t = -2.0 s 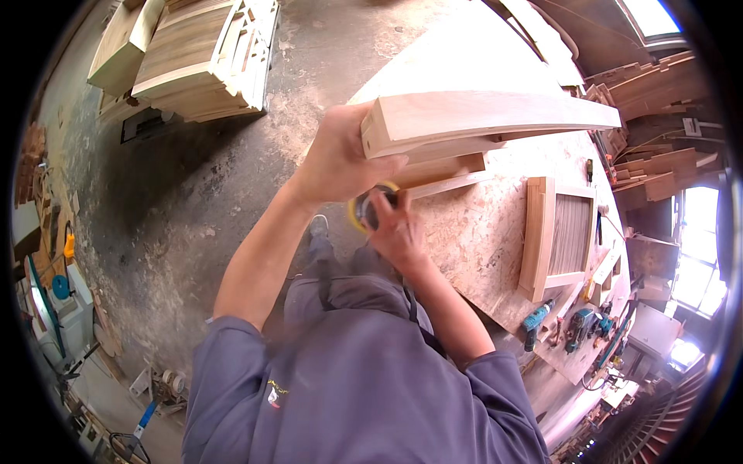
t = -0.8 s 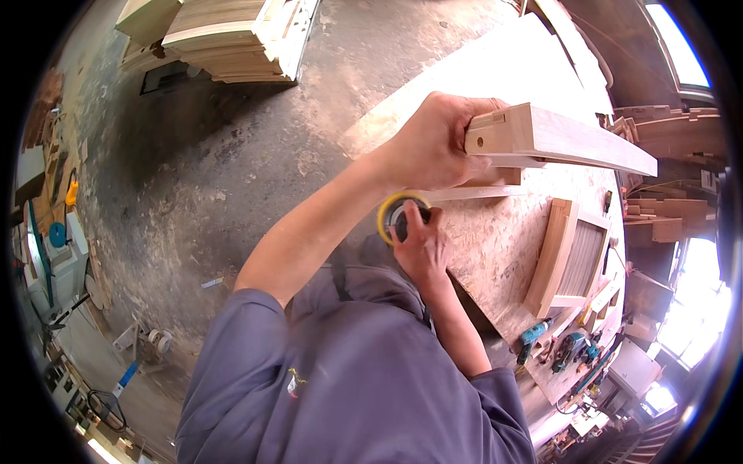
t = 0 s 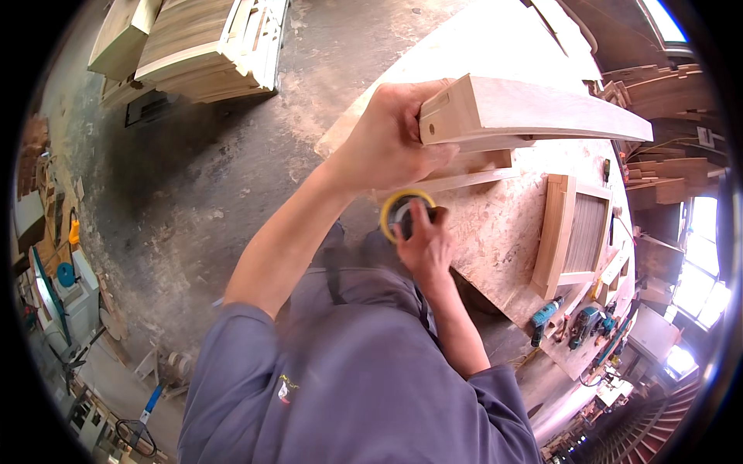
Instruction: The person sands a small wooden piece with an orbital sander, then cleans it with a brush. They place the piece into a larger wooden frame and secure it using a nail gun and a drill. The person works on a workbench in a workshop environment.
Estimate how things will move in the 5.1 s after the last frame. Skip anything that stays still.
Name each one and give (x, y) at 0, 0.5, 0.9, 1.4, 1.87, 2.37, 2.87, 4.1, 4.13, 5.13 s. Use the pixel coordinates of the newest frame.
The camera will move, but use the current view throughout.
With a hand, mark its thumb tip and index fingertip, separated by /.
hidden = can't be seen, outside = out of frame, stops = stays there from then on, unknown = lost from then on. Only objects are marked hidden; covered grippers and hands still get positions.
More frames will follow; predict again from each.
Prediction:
orbital sander with yellow pad: (409, 216) (433, 209) (424, 210) (455, 200) (472, 197) (470, 197) (504, 191) (514, 188) (518, 190) (507, 189)
wooden framed panel with tray: (493, 142) (494, 138) (491, 136) (496, 137) (498, 139) (498, 142) (508, 140) (511, 146) (512, 145) (503, 144)
left hand: (463, 152)/(467, 124) (446, 147)/(470, 113) (448, 143)/(467, 113) (452, 148)/(465, 113) (454, 143)/(467, 114) (452, 146)/(461, 116) (443, 148)/(445, 121) (443, 160)/(443, 125) (445, 159)/(446, 126) (448, 165)/(458, 125)
right hand: (401, 230)/(414, 204) (426, 217)/(444, 192) (420, 219)/(434, 195) (451, 208)/(470, 184) (466, 205)/(484, 180) (468, 204)/(486, 180) (500, 195)/(518, 176) (513, 191)/(532, 175) (515, 191)/(534, 176) (506, 193)/(522, 175)

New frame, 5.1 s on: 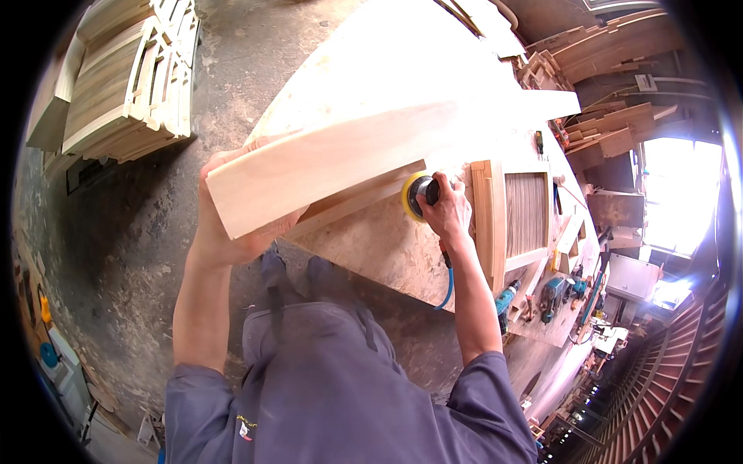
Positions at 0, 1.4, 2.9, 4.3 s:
orbital sander with yellow pad: (421, 194) (431, 189) (391, 213) hidden
wooden framed panel with tray: (360, 166) (379, 177) (367, 170) (404, 148)
left hand: (301, 207)/(299, 162) (319, 212)/(323, 164) (309, 196)/(335, 126) (325, 203)/(342, 126)
right hand: (422, 198)/(436, 175) (428, 189)/(447, 171) (386, 223)/(399, 194) (412, 213)/(424, 189)

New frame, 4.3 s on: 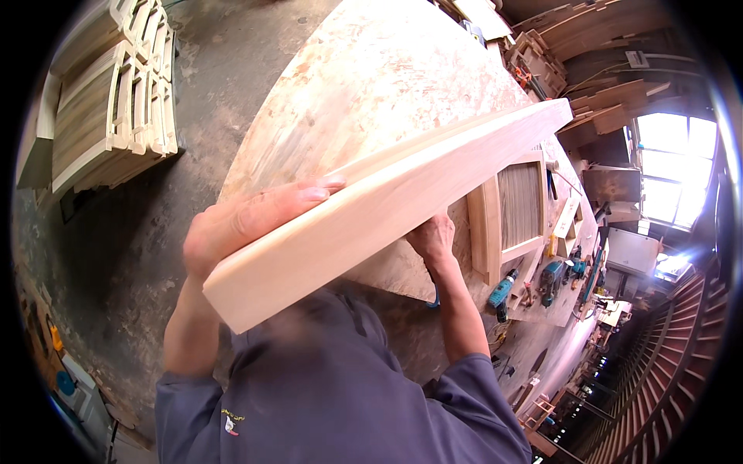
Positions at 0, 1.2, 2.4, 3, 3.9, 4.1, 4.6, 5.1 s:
wooden framed panel with tray: (383, 206) (382, 210) (376, 216) (381, 222) (381, 219) (382, 215) (361, 212) (354, 205)
left hand: (312, 268)/(317, 191) (318, 278)/(316, 194) (324, 268)/(340, 200) (322, 269)/(339, 198) (312, 256)/(337, 194) (311, 255)/(338, 196) (302, 254)/(329, 195) (310, 254)/(323, 192)
right hand: (404, 219)/(414, 195) (411, 209)/(421, 187) (375, 232)/(383, 202) (380, 230)/(390, 201) (385, 223)/(396, 200) (366, 239)/(374, 216) (371, 234)/(381, 207) (357, 237)/(366, 212)

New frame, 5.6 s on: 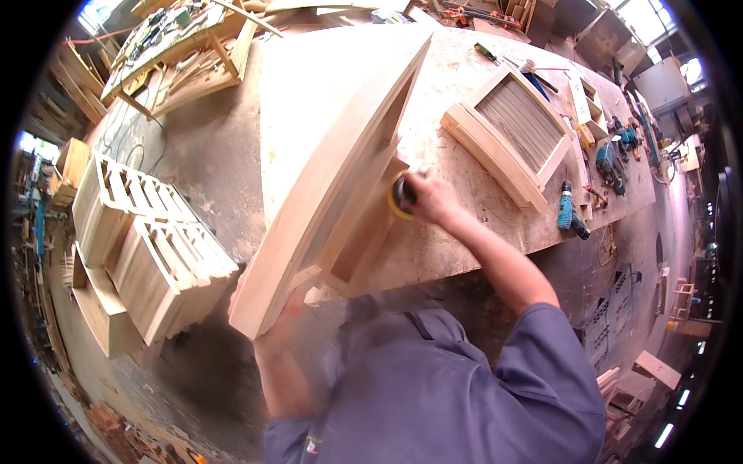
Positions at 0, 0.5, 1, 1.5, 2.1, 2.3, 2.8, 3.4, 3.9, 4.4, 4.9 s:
orbital sander with yellow pad: (405, 194) (428, 173) (360, 271) (474, 262) (473, 276) (471, 271) (508, 254) (540, 280) (556, 250) (533, 209) (524, 206)
wooden framed panel with tray: (342, 197) (343, 190) (329, 173) (319, 140) (335, 149) (334, 140) (349, 130) (356, 147) stops
wooden framed panel with tray: (510, 136) (510, 136) (510, 136) (510, 136) (510, 136) (510, 136) (510, 136) (496, 143) (529, 128) (520, 146) (520, 162)
left hand: (293, 289)/(258, 260) (292, 295)/(254, 265) (256, 254)/(224, 234) (229, 134)/(220, 128) (265, 139)/(255, 133) (344, 170)/(332, 147) (358, 193)/(334, 176) (496, 92)/(485, 86) (489, 68)/(481, 58) (469, 123)/(454, 91) (517, 168)/(509, 123)
right hand: (406, 205)/(405, 176) (425, 183)/(427, 157) (373, 280)/(357, 248) (471, 275)/(493, 247) (469, 290)/(495, 264) (467, 284)/(493, 260) (501, 267)/(526, 246) (533, 288)/(552, 276) (551, 260)/(569, 244) (533, 217)/(546, 195) (522, 212)/(533, 191)

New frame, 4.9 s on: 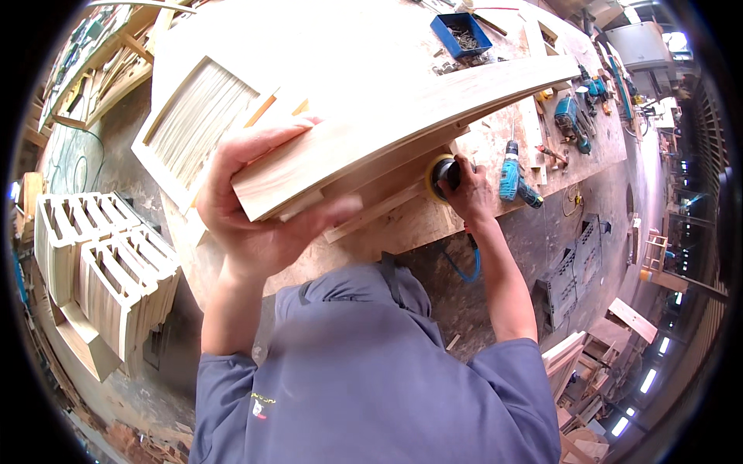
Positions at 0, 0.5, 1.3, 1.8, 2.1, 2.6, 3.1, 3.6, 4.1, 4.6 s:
orbital sander with yellow pad: (445, 176) (430, 201) hidden hidden hidden hidden hidden hidden hidden hidden
wooden framed panel with tray: (389, 151) (405, 197) (408, 217) (416, 219) (420, 220) (428, 210) (438, 209) (435, 207) (425, 205) (426, 207)
left hand: (342, 191)/(294, 130) (379, 237)/(342, 192) (398, 268)/(374, 238) (401, 268)/(379, 241) (401, 270)/(383, 244) (403, 254)/(385, 222) (411, 250)/(394, 236) (404, 253)/(387, 228) (400, 251)/(379, 212) (400, 257)/(380, 218)
right hand: (442, 183)/(456, 156) (423, 200)/(433, 168) (395, 216)/(397, 179) (407, 207)/(412, 175) (387, 222)/(391, 186) (358, 249)/(354, 220) (364, 249)/(360, 228) (356, 252)/(355, 224) (397, 234)/(406, 206) (396, 238)/(405, 208)

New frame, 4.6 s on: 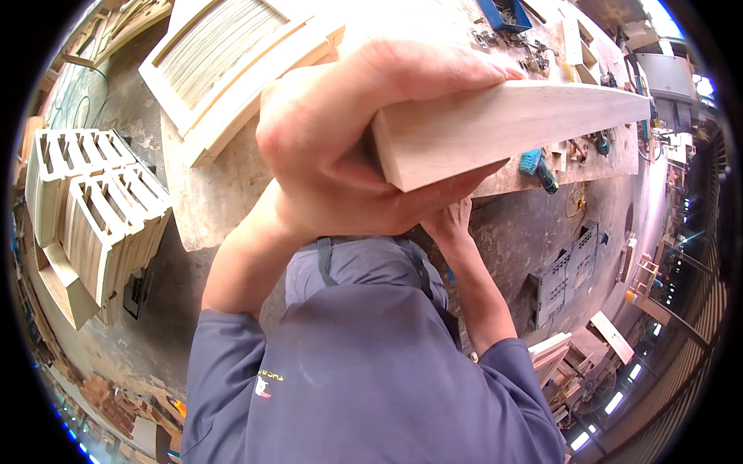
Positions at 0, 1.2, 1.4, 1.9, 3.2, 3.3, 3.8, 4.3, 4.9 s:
orbital sander with yellow pad: hidden hidden hidden hidden hidden (446, 171) (466, 158) (485, 145) (488, 141)
wooden framed panel with tray: (482, 130) (479, 130) (480, 132) (491, 133) (492, 132) (490, 125) (546, 81) (527, 91) (524, 82)
left hand: (471, 158)/(492, 63) (468, 162)/(485, 64) (469, 158)/(487, 63) (473, 163)/(490, 68) (475, 158)/(493, 79) (468, 156)/(483, 71) (436, 73)/(498, 38) (411, 96)/(477, 33) (401, 95)/(460, 21)
right hand: (413, 190)/(428, 158) (416, 187)/(433, 157) (413, 186)/(429, 156) (434, 175)/(454, 147) (418, 180)/(433, 149) (437, 170)/(452, 140) (417, 179)/(431, 147) (481, 152)/(501, 129) (485, 147)/(501, 122)

